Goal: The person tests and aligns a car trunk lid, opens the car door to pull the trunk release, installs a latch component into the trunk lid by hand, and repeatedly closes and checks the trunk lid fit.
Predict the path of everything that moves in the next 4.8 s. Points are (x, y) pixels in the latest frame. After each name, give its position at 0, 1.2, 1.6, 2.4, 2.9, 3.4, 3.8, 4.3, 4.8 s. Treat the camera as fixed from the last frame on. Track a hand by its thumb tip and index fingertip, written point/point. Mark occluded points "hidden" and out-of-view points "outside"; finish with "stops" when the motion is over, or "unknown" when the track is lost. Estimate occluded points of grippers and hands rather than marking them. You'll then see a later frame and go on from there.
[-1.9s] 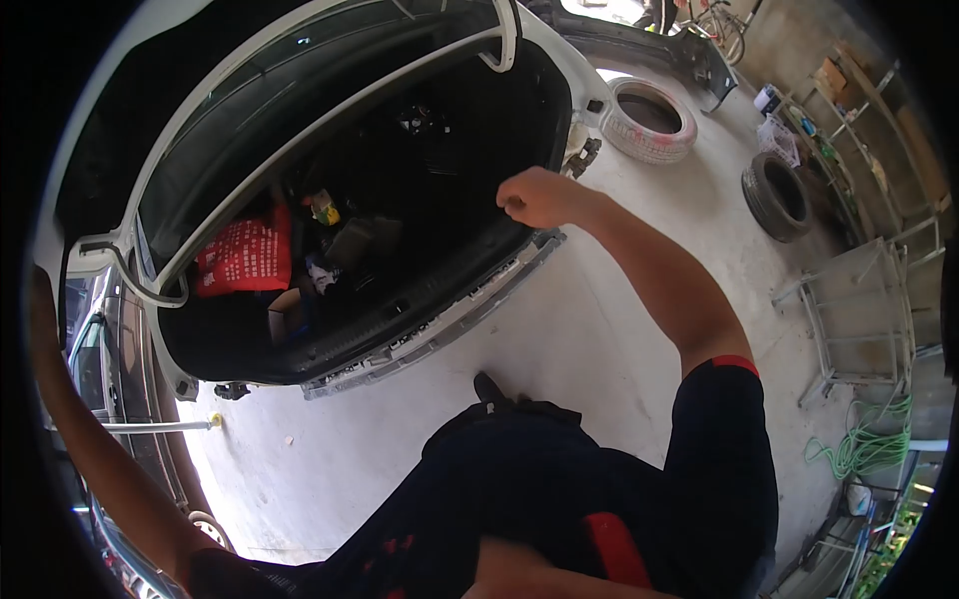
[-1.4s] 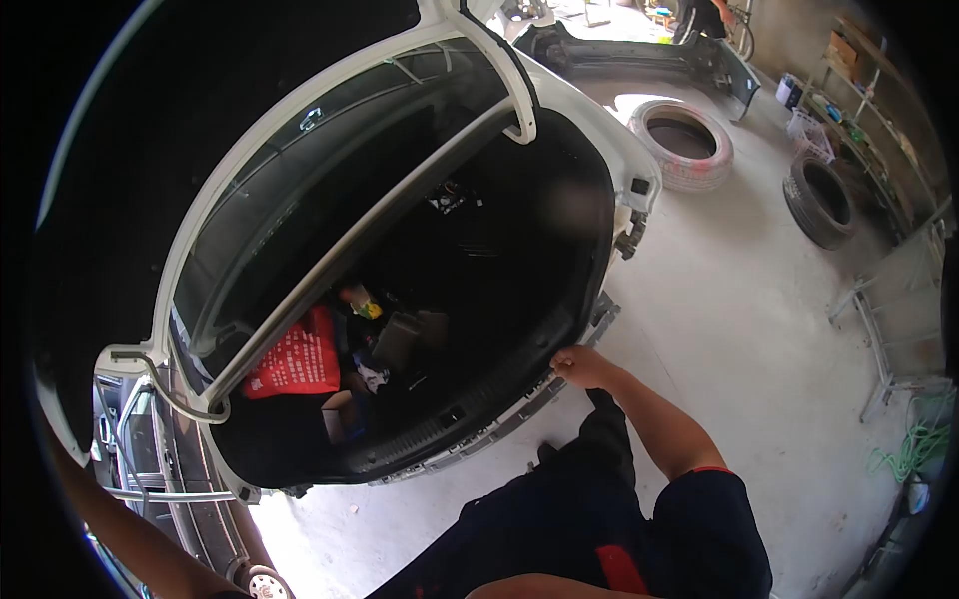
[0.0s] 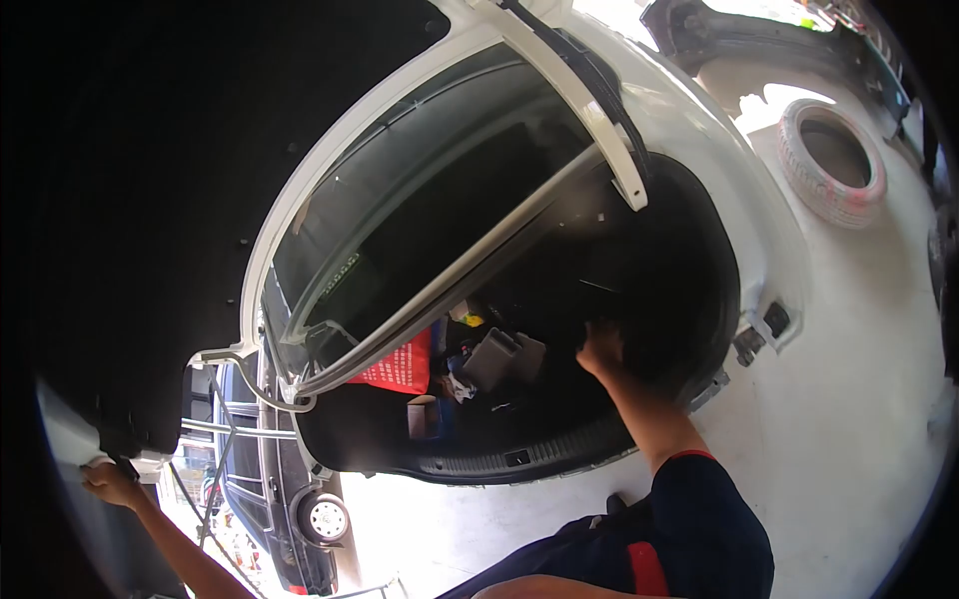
white car trunk lid: (180, 142) (334, 578) (435, 516) (563, 386) (577, 370) (535, 384) (519, 372) stops
left hand: (87, 467)/(86, 466) outside (352, 575)/(315, 568) (443, 545)/(448, 522) (442, 537)/(449, 515) (423, 534)/(436, 515) stops
right hand: (583, 346)/(592, 324) outside (543, 535)/(549, 529) (669, 448)/(658, 444) (671, 454)/(656, 443) (658, 451)/(648, 433) (654, 445)/(644, 427) stops

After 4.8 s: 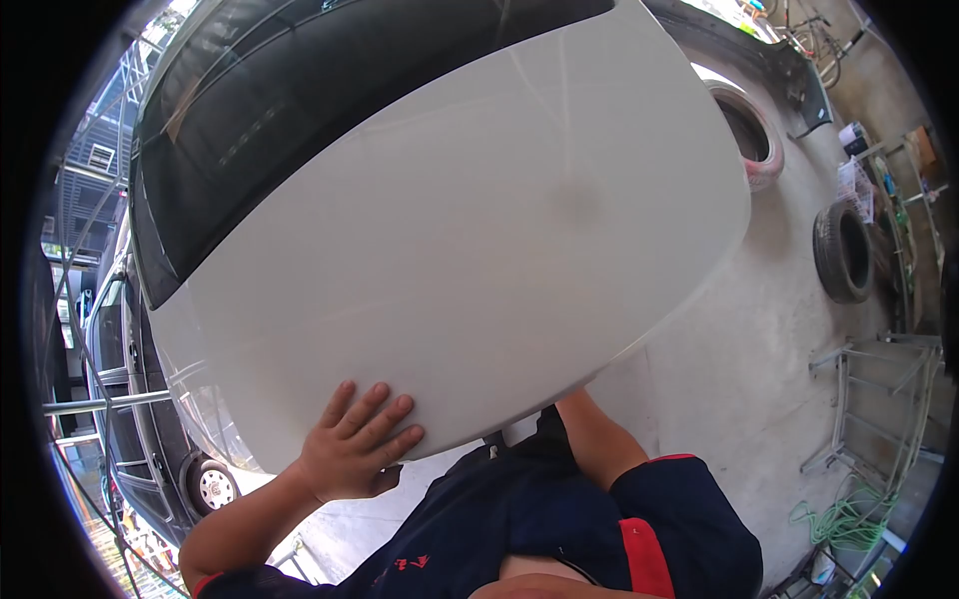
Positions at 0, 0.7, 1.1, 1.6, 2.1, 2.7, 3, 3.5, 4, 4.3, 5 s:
white car trunk lid: (468, 255) (511, 245) (509, 249) (499, 249) (462, 258) (380, 297) (377, 296) (479, 253) (523, 216) (566, 181) (541, 169)
left hand: (391, 462)/(419, 429) (415, 464)/(429, 420) (331, 482)/(324, 445) (320, 480)/(315, 448) (318, 490)/(306, 449) (310, 491)/(292, 452) (322, 487)/(293, 444) (337, 483)/(304, 438) (587, 405)/(638, 329) (702, 311)/(731, 239) (729, 219)/(729, 151)
right hand: (582, 339)/(565, 324) (591, 349)/(575, 339) (599, 351)/(581, 343) (594, 351)/(577, 340) (592, 350)/(576, 330) (579, 340)/(565, 328) (579, 335)/(564, 324) (595, 348)/(577, 330) (582, 350)/(568, 347) (638, 313)/(647, 300) (630, 309)/(614, 310)

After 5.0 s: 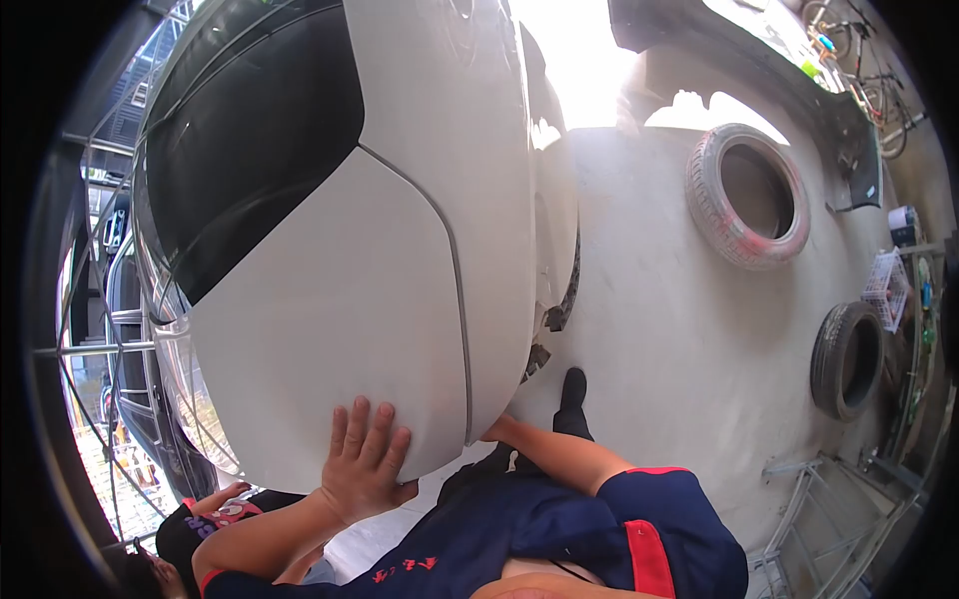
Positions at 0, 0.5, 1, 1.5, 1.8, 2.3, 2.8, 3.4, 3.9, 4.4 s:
white car trunk lid: (330, 329) (333, 351) (271, 409) (247, 413) (240, 406) (183, 449) (194, 493) (196, 506) stops
black plastic latch component: hidden hidden (246, 460) (246, 460) (246, 460) (246, 460) (200, 488) (180, 491) (164, 492) (163, 492)
left hand: (408, 474)/(405, 424) (391, 488)/(384, 437) (244, 502)/(216, 482) (225, 488)/(204, 467) (213, 473)/(195, 455) (184, 456)/(179, 454) (151, 461)/(146, 468) (136, 487)/(121, 473) (136, 483)/(122, 471) unknown
right hand: (460, 428)/(455, 419) (474, 442)/(472, 436) (470, 443)/(471, 436) (375, 467)/(378, 466) (334, 446)/(340, 445) (252, 467)/(257, 455) (203, 490)/(199, 492) (170, 502)/(166, 508) (166, 497)/(167, 500) (164, 495)/(165, 501)

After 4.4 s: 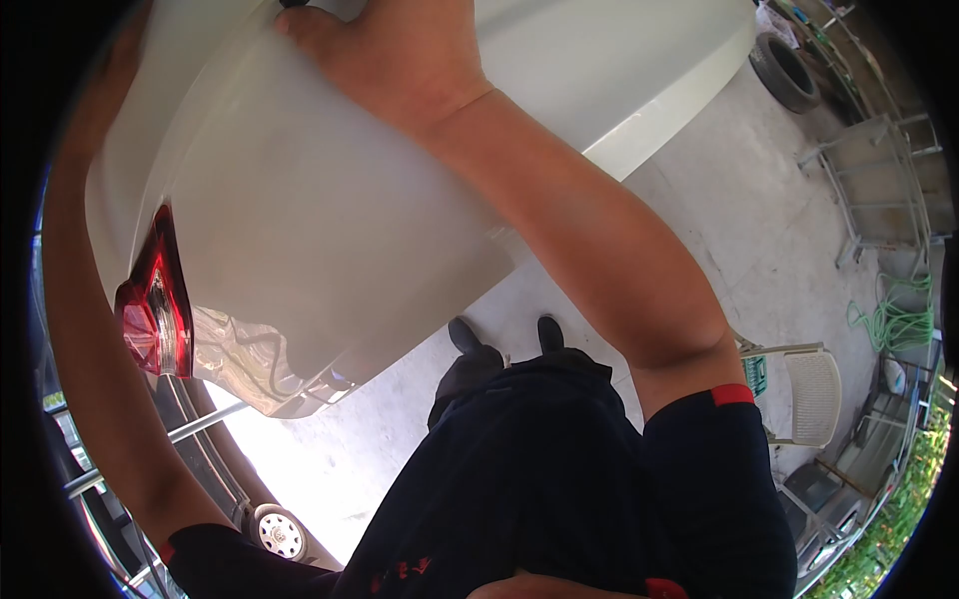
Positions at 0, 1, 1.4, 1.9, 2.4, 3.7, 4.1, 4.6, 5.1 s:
white car trunk lid: (390, 157) (319, 145) (289, 111) (299, 81) (479, 156) (451, 126) (436, 129) (428, 127) (429, 122)
black plastic latch component: (294, 3) (299, 1) outside (333, 4) (414, 54) (429, 27) (419, 31) stops
right hand: (298, 4)/outside (282, 32)/outside (319, 48)/outside (327, 1)/outside (432, 32)/(408, 32) (442, 29)/(411, 20) (432, 39)/(430, 20) (417, 37)/(420, 21) (417, 30)/(425, 22)

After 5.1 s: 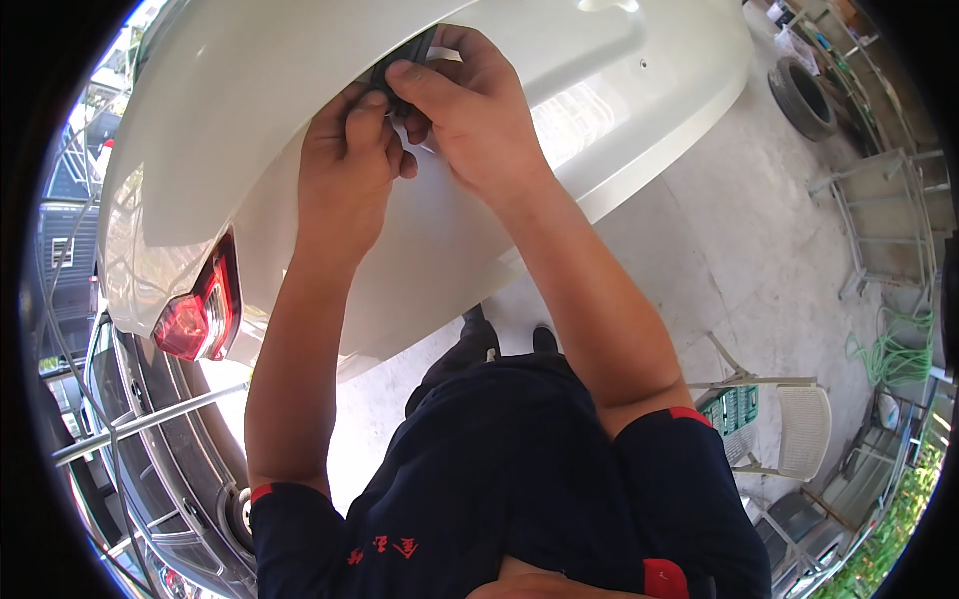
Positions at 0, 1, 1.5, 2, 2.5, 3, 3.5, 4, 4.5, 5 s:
white car trunk lid: (412, 157) (416, 220) (428, 210) (434, 195) (453, 193) (456, 183) (446, 176) (442, 181) stops
black plastic latch component: (405, 63) (386, 87) (376, 100) (374, 85) (393, 84) (418, 54) (408, 56) (396, 66) (388, 74) (379, 71)
left hand: (376, 92)/(399, 99) (343, 142)/(359, 104) (383, 154)/(377, 106) (376, 141)/(371, 93) (395, 141)/(386, 87) (401, 143)/(376, 85) (387, 146)/(366, 93) (369, 149)/(358, 92) (364, 152)/(359, 97) (361, 150)/(359, 97)
right hand: (399, 64)/(415, 48) (395, 66)/(417, 49) (422, 64)/(425, 62) (426, 66)/(438, 49) (450, 67)/(466, 44) (440, 71)/(467, 40) (416, 69)/(449, 43) (420, 69)/(455, 49) (427, 71)/(461, 49) (416, 61)/(439, 46)

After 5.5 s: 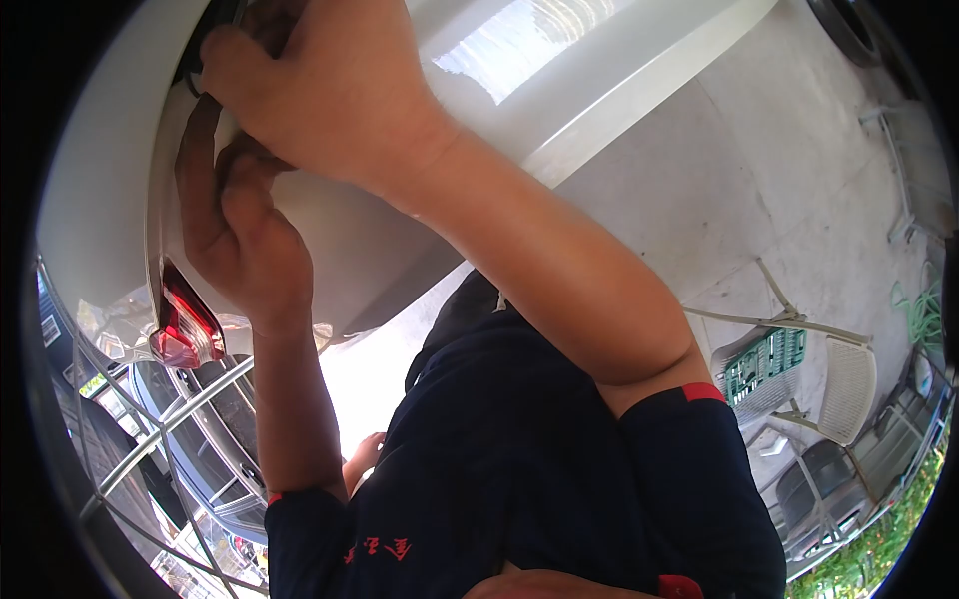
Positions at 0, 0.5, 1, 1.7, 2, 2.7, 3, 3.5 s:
white car trunk lid: (337, 150) (352, 135) (344, 146) (342, 139) (343, 138) (338, 147) (339, 141) (335, 129)
black plastic latch component: (202, 36) (229, 3) (212, 25) (207, 39) (205, 35) (197, 45) (198, 38) (247, 7)
left hand: (236, 158)/(216, 98) (237, 142)/(214, 89) (235, 141)/(207, 83) (217, 141)/(204, 77) (204, 151)/(194, 77) (201, 158)/(198, 82) (207, 142)/(193, 75) (212, 140)/(201, 82)
right hand: (215, 23)/outside (228, 34)/outside (222, 77)/outside (229, 59)/outside (217, 54)/outside (213, 51)/outside (211, 37)/outside (232, 9)/outside

